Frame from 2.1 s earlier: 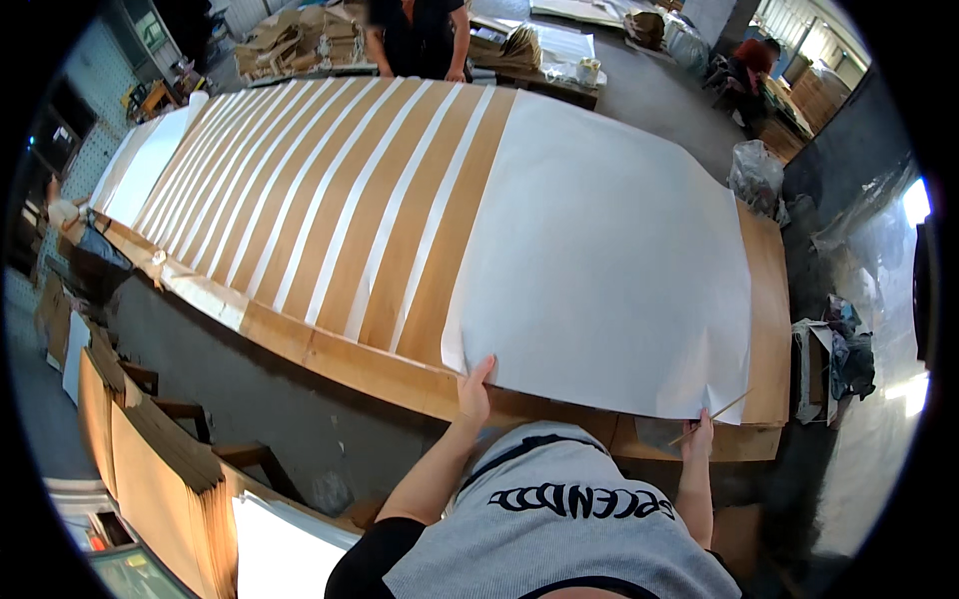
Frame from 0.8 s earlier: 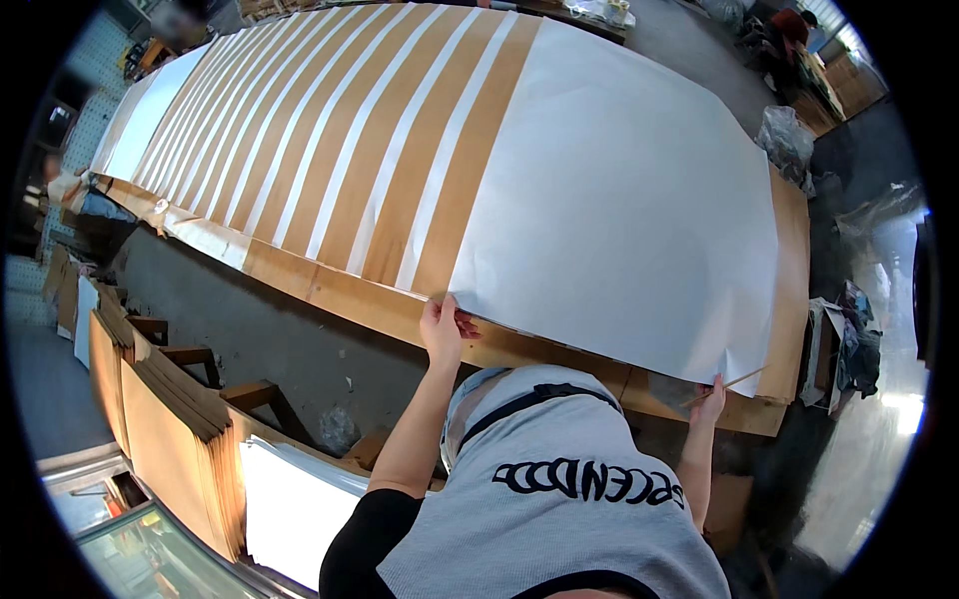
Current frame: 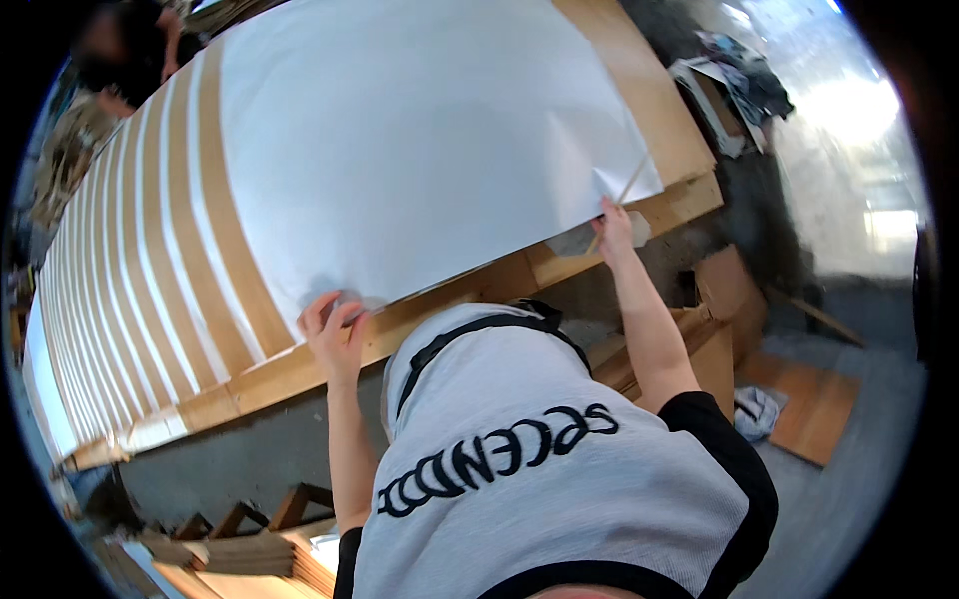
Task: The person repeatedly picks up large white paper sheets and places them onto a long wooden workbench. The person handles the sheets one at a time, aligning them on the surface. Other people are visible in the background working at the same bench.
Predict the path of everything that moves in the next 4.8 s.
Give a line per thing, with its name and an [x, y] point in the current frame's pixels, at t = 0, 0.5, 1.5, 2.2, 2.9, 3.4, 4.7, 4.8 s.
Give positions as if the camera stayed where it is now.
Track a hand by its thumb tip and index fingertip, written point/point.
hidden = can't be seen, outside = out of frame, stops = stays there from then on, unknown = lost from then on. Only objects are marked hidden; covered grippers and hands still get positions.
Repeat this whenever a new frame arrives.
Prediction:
thin wooden stick: [625, 190] [629, 196] [632, 204] [617, 199] [615, 221] [661, 361] [706, 415] [712, 413]
large white paper sheet: [420, 142] [428, 127] [398, 124] [423, 111] [490, 101] [490, 101] hidden hidden
large brown paper sheet: [704, 367] [704, 367] [704, 367] [704, 367] [704, 367] [704, 367] [731, 434] [737, 434]
left hand: [363, 316]/[355, 308] [360, 317]/[352, 310] [363, 315]/[355, 308] [364, 320]/[356, 313] [414, 253]/[415, 247] [625, 298]/[623, 297] [725, 289]/[721, 290] [723, 295]/[719, 296]
right hand: [605, 198]/[600, 197] [609, 201]/[598, 209] [616, 204]/[606, 211] [610, 212]/[603, 218] [607, 240]/[592, 248] [652, 378]/[647, 380] [703, 417]/[703, 414] [709, 416]/[710, 413]

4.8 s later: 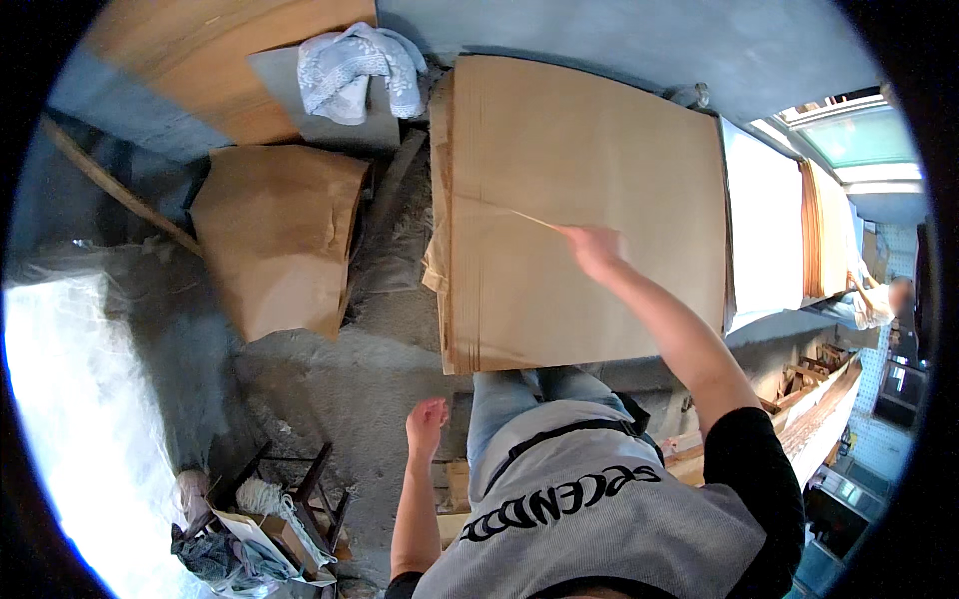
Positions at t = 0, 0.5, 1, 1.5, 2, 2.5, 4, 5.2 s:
thin wooden stick: [542, 223] [546, 219] [540, 216] [532, 215] [537, 221] [532, 242] [685, 291] [535, 322]
large brown paper sheet: [599, 210] [605, 214] [609, 216] [613, 219] [619, 225] [626, 223] [610, 266] [616, 262]
left hand: [439, 404]/[443, 401] [429, 387]/[432, 385] [427, 386]/[431, 387] [416, 389]/[420, 390] [437, 366]/[440, 366] [482, 285]/[481, 284] [541, 359]/[541, 362] [576, 357]/[575, 362]
right hand: [566, 236]/[549, 227] [560, 231]/[556, 230] [565, 234]/[550, 223] [565, 234]/[548, 225] [573, 248]/[560, 236] [569, 269]/[556, 255] [705, 314]/[700, 306] [576, 330]/[565, 323]

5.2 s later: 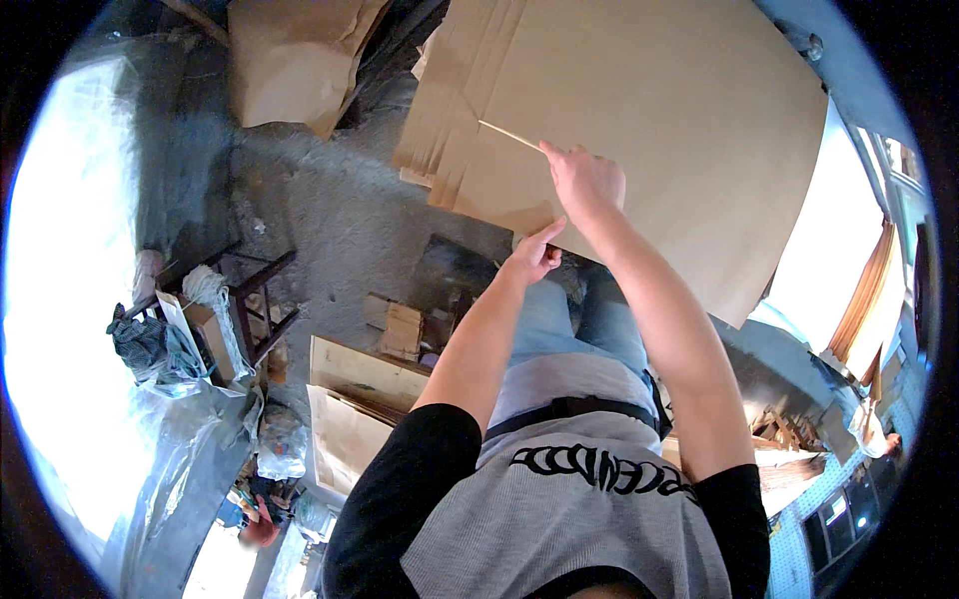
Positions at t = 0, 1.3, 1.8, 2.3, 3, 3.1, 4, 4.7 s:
thin wooden stick: [512, 136] [723, 287] hidden hidden [515, 143] [488, 175] [714, 310] [743, 305]
large white paper sheet: [832, 232] [832, 232] [835, 263] [851, 252] [759, 196] [736, 171] [709, 149] [691, 162]
large brown paper sheet: [652, 135] [671, 131] [637, 120] [652, 114] [592, 3] outside [482, 49] [466, 96]
left hand: [561, 222]/[559, 229] [517, 206]/[519, 213] [490, 199]/[490, 214] [503, 212]/[503, 223] [541, 216]/[546, 224] [540, 211]/[547, 217] [523, 227]/[525, 230] [490, 215]/[485, 222]
right hand: [563, 168]/[552, 156] [726, 325]/[726, 322] [757, 286]/[755, 289] [788, 298]/[782, 296] [563, 196]/[566, 183] [534, 211]/[536, 196] [710, 295]/[704, 291] [732, 294]/[725, 295]

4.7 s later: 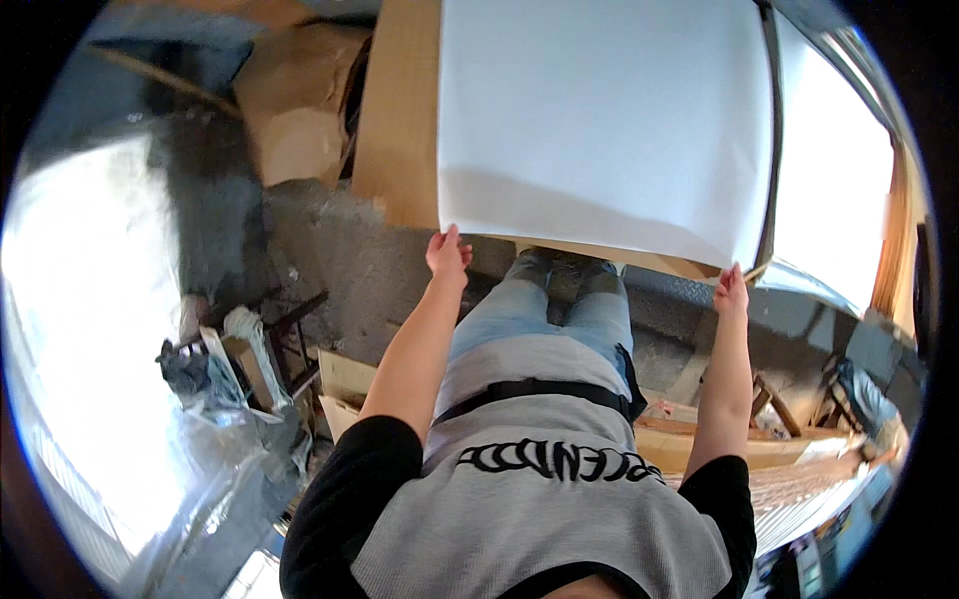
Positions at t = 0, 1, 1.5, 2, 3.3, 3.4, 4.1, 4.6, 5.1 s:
thin wooden stick: [754, 273] [741, 289] [737, 298] [723, 280] [715, 278] [715, 276] [789, 476] [789, 588] [692, 579]
large white paper sheet: [607, 120] [591, 139] [590, 141] [593, 137] [605, 137] [608, 127] [820, 204] hidden hidden
large brown paper sheet: [412, 127] hidden hidden hidden hidden hidden [730, 277] hidden outside
left hand: [454, 227]/[452, 234] [436, 221]/[441, 224] [437, 223]/[443, 226] [448, 215]/[450, 224] [456, 208]/[461, 213] [456, 207]/[461, 212] outside unknown
right hand: [739, 264]/[732, 267] [726, 292]/[722, 293] [720, 295]/[714, 298] [710, 284]/[703, 288] [697, 278]/[690, 281] [697, 278]/[690, 281] [794, 317]/[786, 318] [790, 571]/[790, 565] outside

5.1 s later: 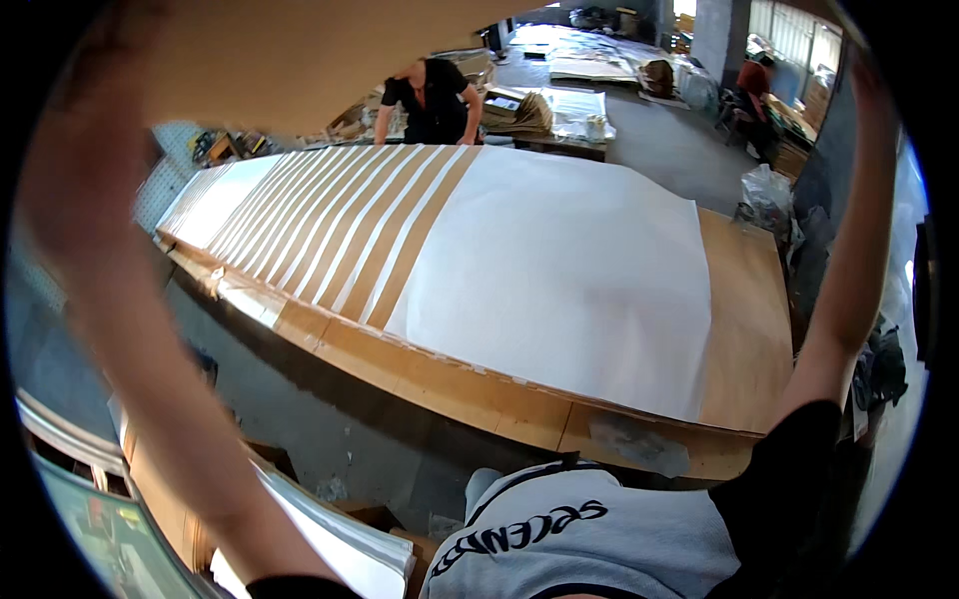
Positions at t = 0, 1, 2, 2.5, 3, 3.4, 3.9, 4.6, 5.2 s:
thin wooden stick: [463, 389] [715, 412] [709, 403] [711, 407] [712, 407] [707, 410] [699, 410] [704, 408] [690, 420]
large white paper sheet: [327, 523] [574, 272] [549, 283] [549, 286] [550, 283] [553, 275] [570, 296] [570, 319] [588, 300]
right hand: [821, 31]/[812, 26] [692, 417]/[691, 424] [689, 409]/[688, 417] [690, 409]/[686, 422] [691, 410]/[688, 421] [689, 411]/[685, 422] [684, 410]/[683, 418] [675, 419]/[674, 426] [673, 420]/[661, 430]

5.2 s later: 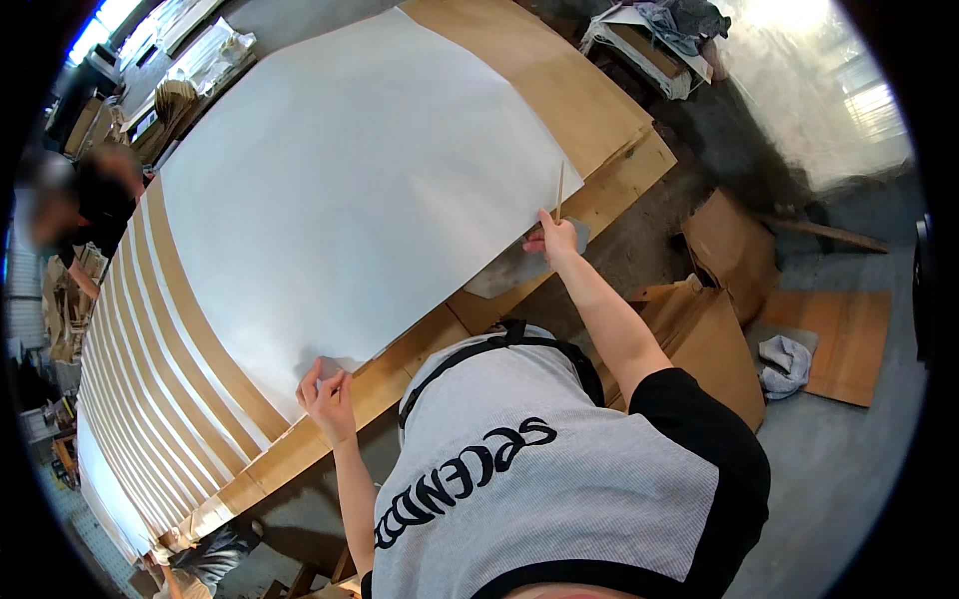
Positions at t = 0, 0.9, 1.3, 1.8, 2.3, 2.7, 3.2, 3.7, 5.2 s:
thin wooden stick: [559, 195] [548, 181] [558, 177] [558, 169] [558, 183] [559, 195] hidden hidden [589, 331]
large white paper sheet: [352, 202] [328, 194] [314, 203] [319, 233] [322, 219] [349, 209] [319, 201] [308, 229] [410, 152]
left hand: [344, 380]/[340, 377] [350, 380]/[344, 378] [352, 379]/[342, 376] [352, 374]/[342, 376] [353, 375]/[335, 366] [351, 379]/[340, 369] [343, 380]/[335, 373] [333, 379]/[348, 374] [520, 348]/[525, 362]
right hand: [544, 209]/[541, 225] [547, 206]/[542, 216] [554, 201]/[551, 212] [554, 188]/[558, 203] [552, 204]/[545, 206] [544, 218]/[540, 221] [578, 200]/[571, 199] [568, 175]/[554, 183] [596, 369]/[589, 373]

